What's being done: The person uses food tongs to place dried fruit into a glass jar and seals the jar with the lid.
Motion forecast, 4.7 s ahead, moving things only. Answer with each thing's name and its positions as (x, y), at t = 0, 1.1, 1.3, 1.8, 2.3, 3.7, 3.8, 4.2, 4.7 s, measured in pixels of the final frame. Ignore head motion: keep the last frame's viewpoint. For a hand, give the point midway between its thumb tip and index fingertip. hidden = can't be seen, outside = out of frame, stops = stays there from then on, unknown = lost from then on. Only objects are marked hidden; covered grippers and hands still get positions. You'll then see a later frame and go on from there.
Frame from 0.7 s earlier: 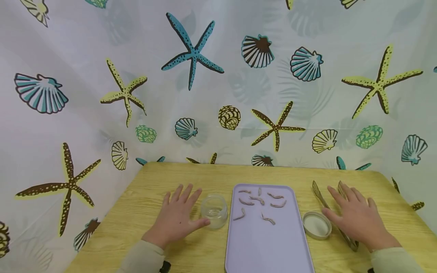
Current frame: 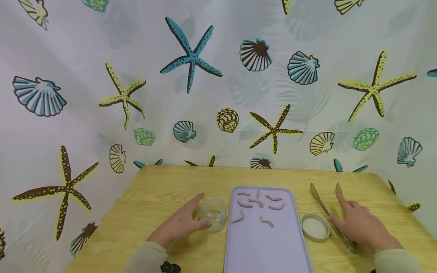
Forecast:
metal food tongs: (334, 213) (337, 214) (339, 214) (340, 208) (332, 198) (301, 205) stops
right hand: (309, 198) (314, 205) (318, 210) (322, 204) (314, 194) (289, 201) stops

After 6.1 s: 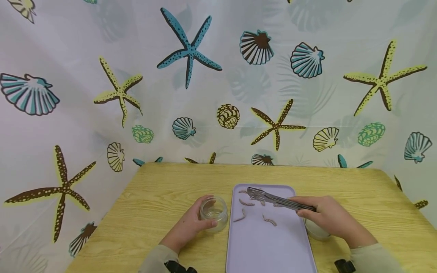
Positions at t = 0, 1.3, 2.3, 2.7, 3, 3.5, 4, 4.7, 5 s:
metal food tongs: (282, 201) (251, 205) (268, 200) (273, 199) (278, 199) (282, 201) (284, 203) stops
dried fruit strip: (251, 194) (216, 201) hidden hidden hidden hidden hidden hidden hidden
right hand: (273, 199) (246, 201) (260, 197) (265, 197) (269, 197) (273, 197) (275, 199) stops

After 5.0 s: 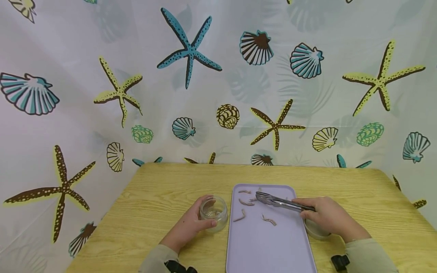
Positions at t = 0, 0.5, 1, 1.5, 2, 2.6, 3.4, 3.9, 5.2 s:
metal food tongs: (286, 203) (286, 202) (282, 200) (273, 199) (260, 200) (254, 202) (259, 200) (268, 197) (286, 196)
dried fruit strip: (257, 199) (256, 197) (251, 194) (241, 193) (225, 196) (218, 199) hidden hidden hidden
right hand: (277, 200) (276, 198) (273, 197) (266, 196) (256, 197) (249, 197) (254, 197) (261, 195) (273, 193)

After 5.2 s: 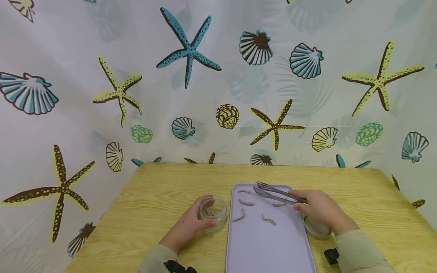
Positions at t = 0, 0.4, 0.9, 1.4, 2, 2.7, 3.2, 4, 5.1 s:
metal food tongs: (285, 196) (287, 196) (288, 196) (290, 197) (288, 195) (282, 192) (270, 192) (251, 198) (268, 194)
short dried fruit strip: (259, 191) (260, 191) (261, 193) (261, 194) (260, 193) (250, 188) (235, 189) (216, 197) hidden
right hand: (272, 193) (274, 193) (276, 193) (277, 194) (277, 192) (273, 190) (263, 191) (247, 195) (257, 191)

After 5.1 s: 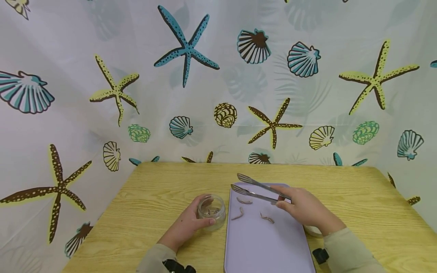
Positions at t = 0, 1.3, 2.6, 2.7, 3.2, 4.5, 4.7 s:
metal food tongs: (266, 193) (271, 195) (274, 194) (273, 194) (266, 194) (252, 202) (253, 201)
dried fruit strip: (243, 190) (243, 190) (242, 187) (241, 185) (232, 185) hidden hidden
right hand: (255, 189) (261, 192) (264, 191) (263, 191) (259, 193) (247, 199) (247, 198)

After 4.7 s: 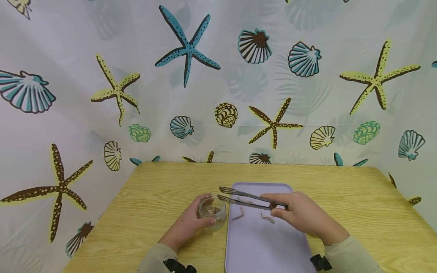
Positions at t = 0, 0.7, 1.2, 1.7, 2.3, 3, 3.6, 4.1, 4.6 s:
metal food tongs: (254, 201) (262, 200) (268, 202) (271, 205) (271, 204) (270, 202) (268, 199) (262, 199) (253, 205)
curved dried fruit strip: (245, 202) (245, 202) (245, 202) (245, 202) (245, 201) (243, 197) (238, 192) (230, 191) (218, 197)
right hand: (248, 198) (254, 197) (260, 198) (262, 200) (263, 200) (262, 198) (260, 197) (256, 198) (249, 202)

